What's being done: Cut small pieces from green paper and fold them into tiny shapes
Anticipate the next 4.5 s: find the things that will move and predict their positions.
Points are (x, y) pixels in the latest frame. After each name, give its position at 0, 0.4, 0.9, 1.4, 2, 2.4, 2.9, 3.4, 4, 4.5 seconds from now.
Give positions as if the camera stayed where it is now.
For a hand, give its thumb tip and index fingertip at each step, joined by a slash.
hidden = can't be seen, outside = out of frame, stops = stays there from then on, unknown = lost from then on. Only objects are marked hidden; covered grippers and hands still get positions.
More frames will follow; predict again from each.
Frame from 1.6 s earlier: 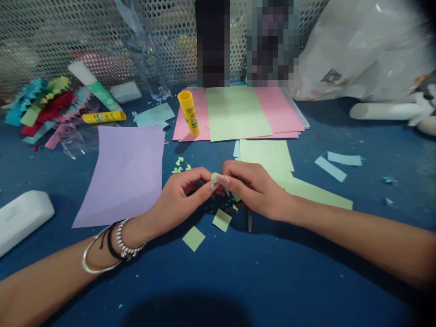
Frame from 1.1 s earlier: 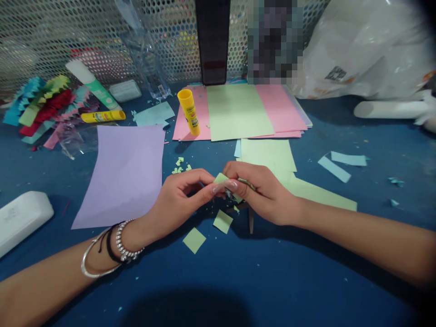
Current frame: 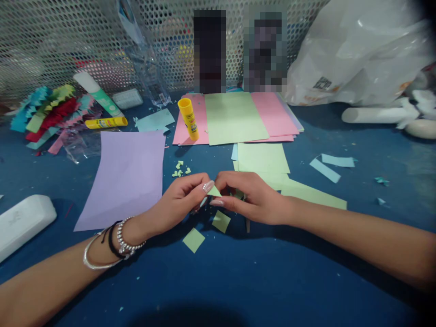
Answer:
left hand: (212, 182)/(201, 204) (218, 193)/(206, 208) (212, 178)/(210, 207) (219, 199)/(204, 214) (211, 190)/(211, 204) (209, 188)/(204, 205) (217, 192)/(205, 212) (215, 189)/(206, 208) (213, 189)/(210, 201) (210, 193)/(210, 206)
right hand: (217, 203)/(222, 202) (216, 201)/(223, 202) (217, 207)/(227, 208) (216, 208)/(228, 205) (217, 203)/(226, 204) (215, 205)/(224, 207) (215, 206)/(229, 206) (216, 202)/(223, 207) (217, 198)/(219, 208) (218, 197)/(226, 211)

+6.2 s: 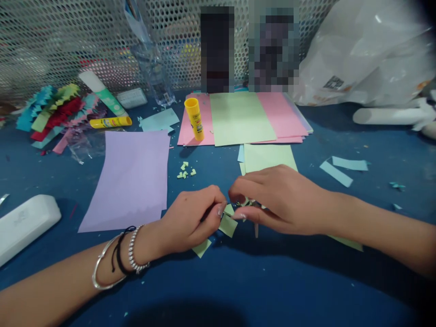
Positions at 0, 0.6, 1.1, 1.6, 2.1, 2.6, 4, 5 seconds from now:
small folded green paper piece: (228, 211) (228, 206) (226, 202) (225, 204) (225, 213) (228, 218) (224, 221) (227, 230)
left hand: (218, 205)/(219, 214) (218, 201)/(218, 209) (224, 195)/(218, 214) (221, 199)/(219, 214) (227, 218)/(226, 224) (219, 223)/(222, 233) (227, 210)/(214, 226) (220, 226)/(213, 234)
right hand: (236, 216)/(240, 205) (228, 203)/(233, 229) (226, 203)/(233, 223) (227, 201)/(236, 226) (232, 212)/(235, 233) (236, 223)/(233, 238) (228, 229)/(230, 236) (231, 233)/(233, 239)

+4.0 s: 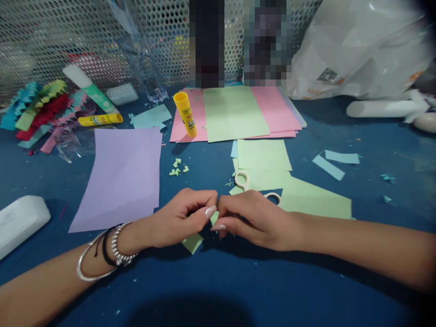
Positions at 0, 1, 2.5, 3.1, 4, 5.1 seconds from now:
small folded green paper piece: (214, 217) (218, 226) (217, 223) (218, 221) (218, 216) (221, 217)
left hand: (217, 206)/(204, 223) (211, 223)/(204, 231) (225, 230)/(208, 231) (226, 227)/(207, 225) (220, 220)/(211, 224) (218, 218)/(214, 228)
right hand: (218, 226)/(220, 232) (221, 230)/(223, 235) (223, 218)/(226, 239) (221, 217)/(232, 232) (221, 212)/(234, 229) (227, 210)/(230, 231)

